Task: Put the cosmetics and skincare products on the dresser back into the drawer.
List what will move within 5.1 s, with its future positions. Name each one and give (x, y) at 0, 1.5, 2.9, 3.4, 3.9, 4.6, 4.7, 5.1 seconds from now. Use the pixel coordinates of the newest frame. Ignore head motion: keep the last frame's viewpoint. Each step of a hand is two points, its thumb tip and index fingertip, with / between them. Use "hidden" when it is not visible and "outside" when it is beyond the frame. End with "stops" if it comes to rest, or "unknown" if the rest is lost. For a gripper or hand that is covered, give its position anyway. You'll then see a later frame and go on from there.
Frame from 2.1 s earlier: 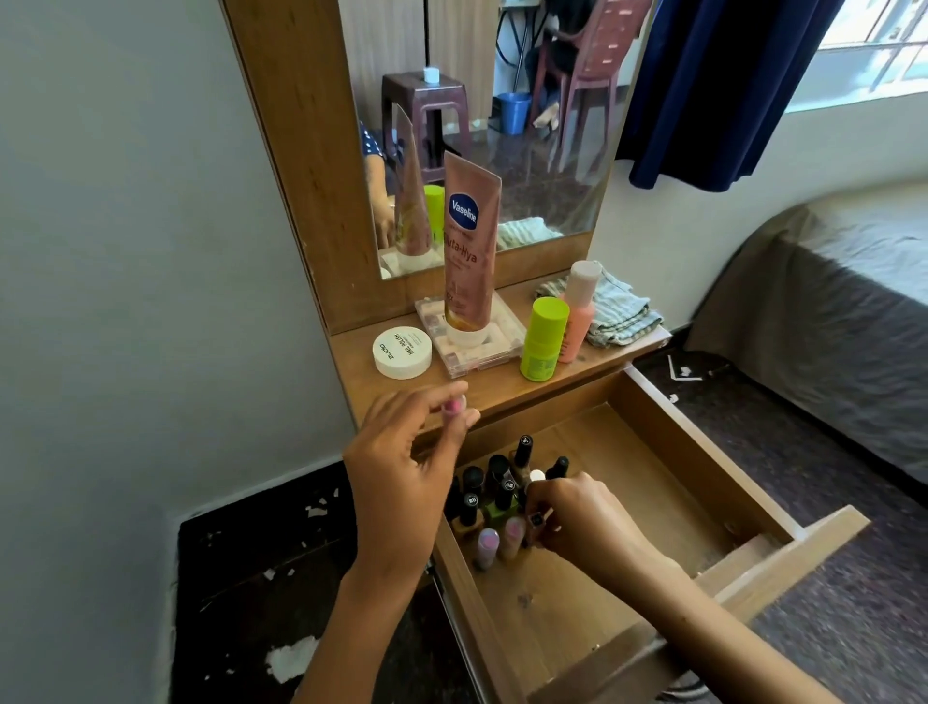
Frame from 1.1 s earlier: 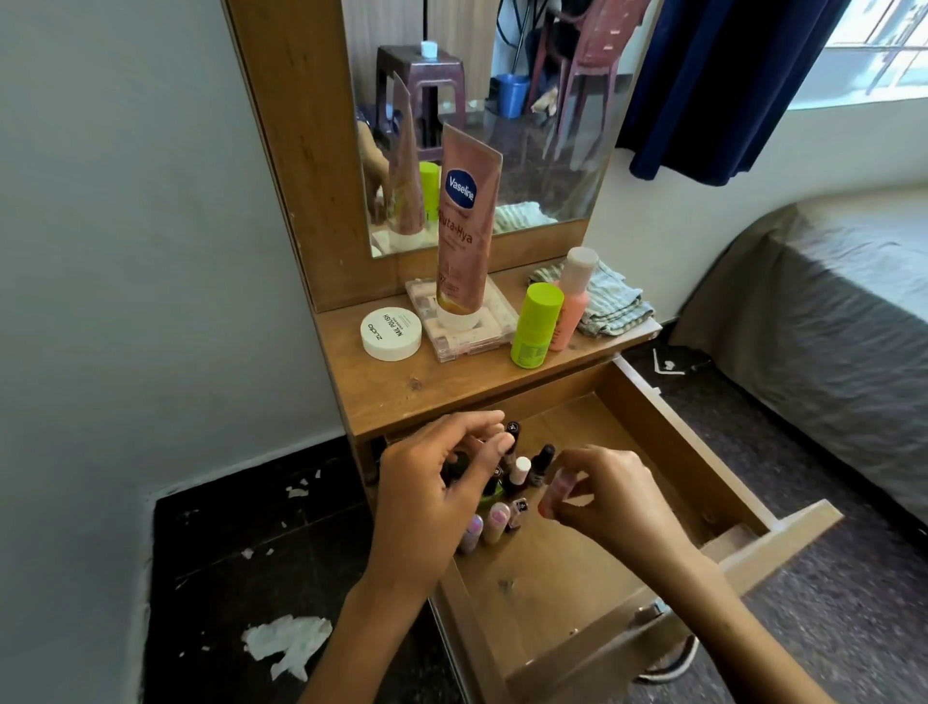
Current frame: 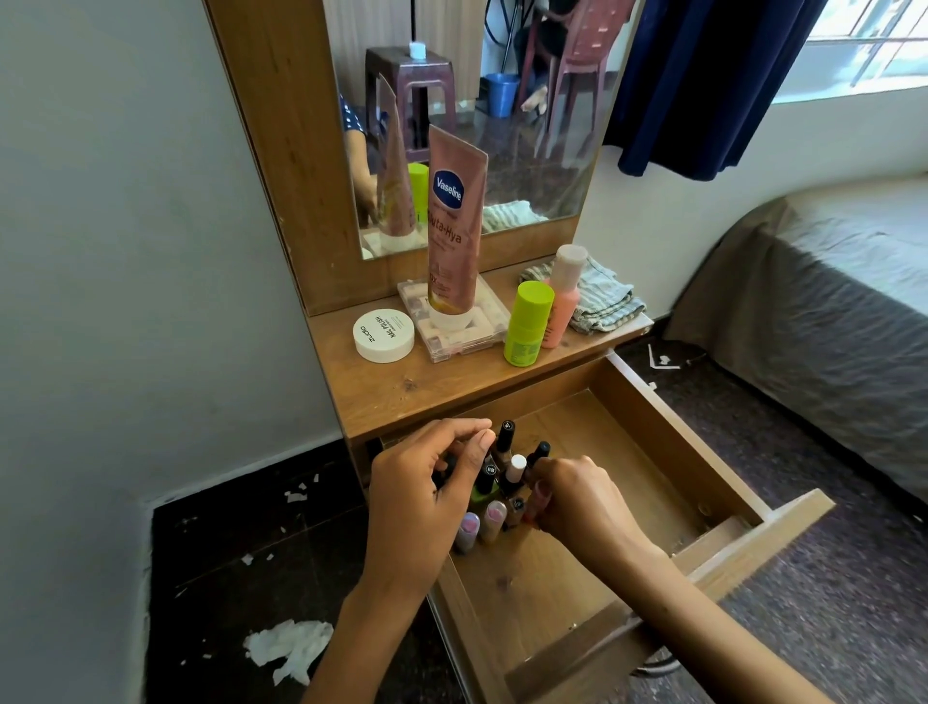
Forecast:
lime green bottle: (526, 324) (547, 402) (524, 431) stops
pink Vaseline lotion tube: (454, 228) (454, 228) (454, 228) (454, 222) (337, 285) (365, 295) stops
clear plastic cosmetics case: (455, 315) (455, 315) (455, 315) (455, 315) (454, 309) (465, 339) (466, 340) (472, 344)
left hand: (485, 435)/(494, 418) (577, 413)/(550, 350) (474, 394)/(468, 367) (502, 291)/(403, 211) (415, 334)/(329, 285) (428, 344)/(327, 302) (429, 355)/(323, 314) (480, 425)/(470, 404)
right hand: (531, 499)/(525, 487) (538, 428)/(555, 374) (531, 429)/(540, 396) (496, 350)/(495, 332) (456, 364)/(456, 320) (488, 411)/(470, 359) (489, 405)/(471, 359) (498, 407)/(478, 362)

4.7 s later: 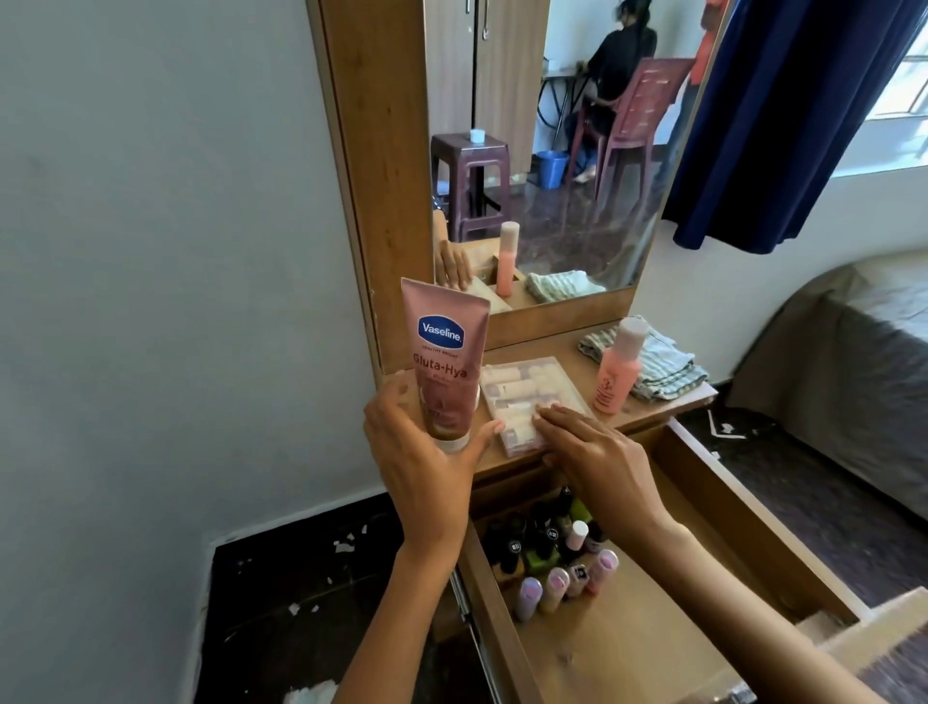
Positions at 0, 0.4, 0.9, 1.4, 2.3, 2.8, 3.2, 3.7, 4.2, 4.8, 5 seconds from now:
pink Vaseline lotion tube: (447, 363) (443, 363) (443, 363) (443, 363) (443, 363) (443, 363) (443, 363) (443, 363) (452, 359) (519, 435) (536, 461)
clear plastic cosmetics case: (534, 404) (540, 408) (625, 446) (696, 509) (655, 499) (649, 506) (650, 506) (650, 525) stops
left hand: (499, 416)/(406, 375) (545, 487)/(536, 466) (592, 488)/(570, 435) (632, 554)/(635, 503) (606, 575)/(633, 514) (617, 577)/(634, 513) (621, 579)/(634, 506) (484, 443)/(420, 411) (489, 405)/(417, 367) (506, 492)/(469, 408) (529, 517)/(495, 431)
right hand: (551, 467)/(534, 421) (560, 470)/(541, 424) (649, 458)/(646, 429) (738, 521)/(721, 487) (686, 534)/(680, 516) (683, 536)/(638, 504) (655, 548)/(630, 498) (516, 475)/(510, 466) (512, 470)/(508, 466) (550, 489)/(555, 470) (557, 514)/(559, 475)

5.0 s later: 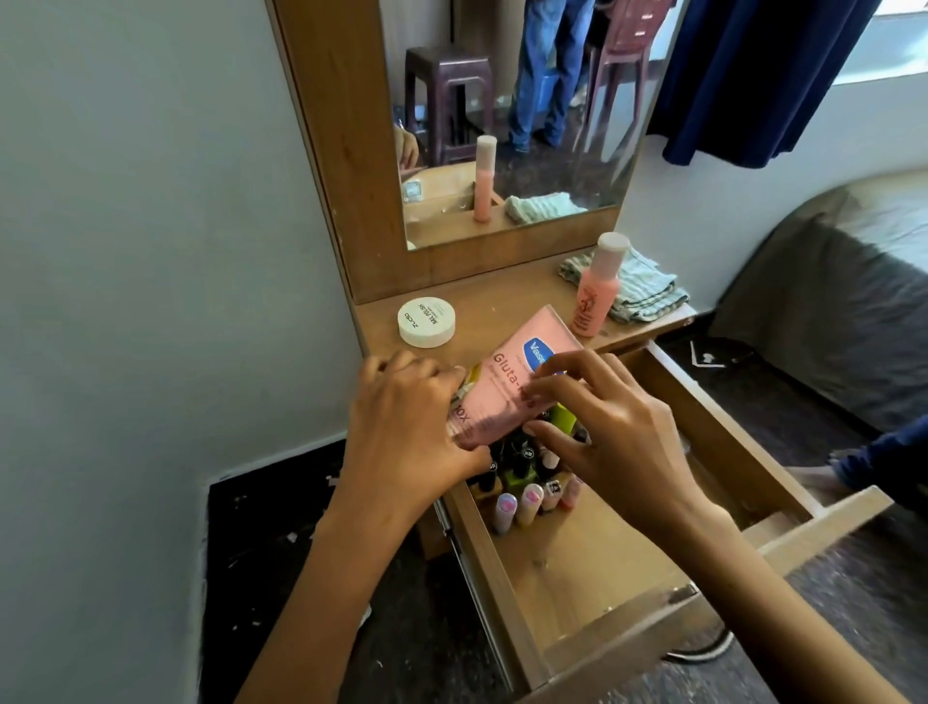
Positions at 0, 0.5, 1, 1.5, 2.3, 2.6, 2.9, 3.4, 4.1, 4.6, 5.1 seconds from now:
pink Vaseline lotion tube: (508, 380) (574, 487) (603, 553) (585, 570) (581, 577) (579, 583) (577, 585) (598, 574) stops
round white jar: (426, 321) (426, 321) (426, 321) (426, 321) (426, 321) (426, 321) (426, 321) (426, 321) (428, 321) (463, 369) (613, 447)
left hand: (502, 436)/(467, 354) (584, 519)/(558, 439) (579, 493)/(563, 450) (552, 481)/(547, 454) (551, 479)/(548, 460) (544, 474)/(539, 457) (537, 471)/(533, 453) (501, 433)/(501, 420) (455, 338)/(424, 297) (494, 385)/(463, 357) (595, 485)/(568, 418)
right hand: (530, 432)/(532, 395) (592, 524)/(554, 443) (651, 576)/(600, 508) (626, 585)/(582, 534) (596, 589)/(547, 534) (582, 587)/(537, 543) (574, 585)/(529, 544) (555, 535)/(526, 514) (505, 378)/(506, 377) (516, 394)/(510, 355) (652, 467)/(636, 431)

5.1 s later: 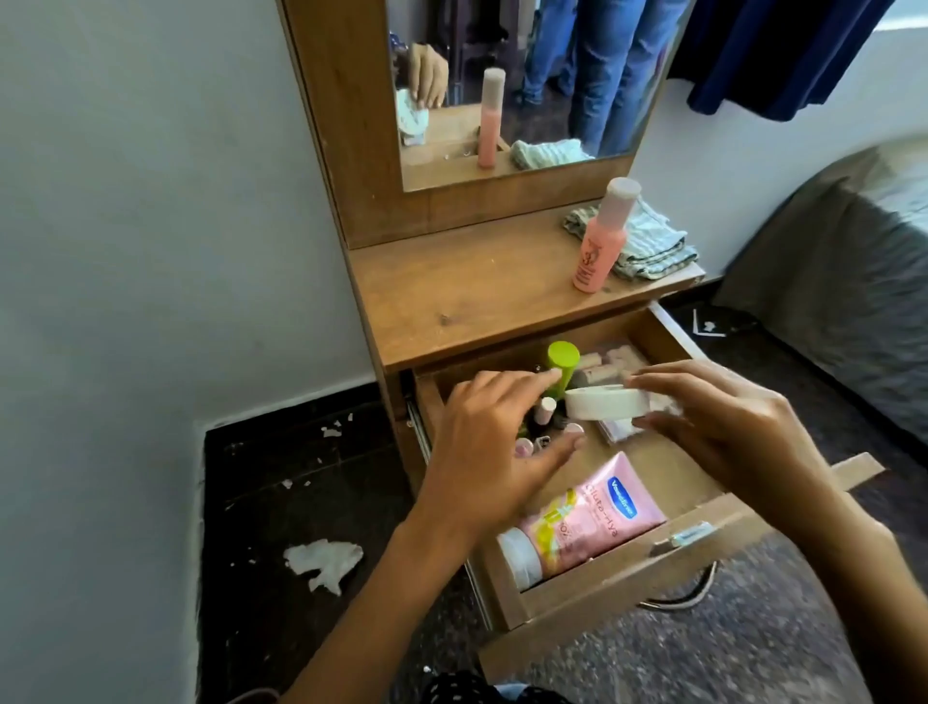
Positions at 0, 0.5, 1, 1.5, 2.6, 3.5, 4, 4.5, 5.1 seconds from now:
round white jar: (606, 402) (656, 449) (672, 458) (670, 462) stops
pink bottle with white cap: (605, 237) (605, 237) (605, 237) (605, 237) (605, 231) (573, 404) (586, 412) (663, 405) (638, 381)
left hand: (585, 438)/(562, 371) (578, 543)/(592, 516) (582, 533)/(592, 519) (606, 495)/(607, 466) (547, 391)/(540, 347) (552, 351)/(547, 329) (576, 366)/(565, 351) (540, 360)/(543, 348) (549, 381)/(547, 364)
right hand: (644, 422)/(631, 387) (673, 466)/(659, 435) (662, 469)/(675, 451) (653, 478)/(671, 445) (584, 256)/(626, 225) (590, 413)/(560, 382) (581, 437)/(584, 387) (645, 416)/(658, 385) (627, 372)/(640, 366)

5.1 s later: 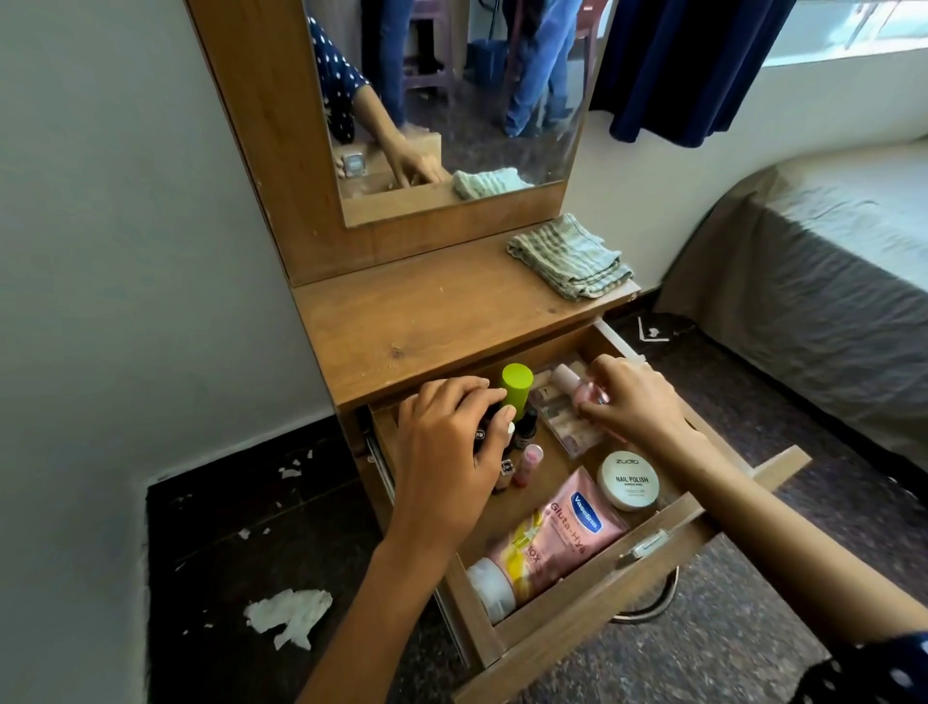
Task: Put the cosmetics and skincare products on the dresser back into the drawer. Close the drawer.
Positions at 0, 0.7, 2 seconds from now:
pink bottle with white cap: (590, 396) (592, 405) (557, 372)
wooden drawer with metal handle: (568, 482) (568, 482) (530, 419)
left hand: (504, 407)/(502, 390) (502, 430)/(496, 410) (514, 615)/(509, 531)
right hand: (580, 388)/(591, 381) (579, 386)/(599, 378) (568, 567)/(585, 499)

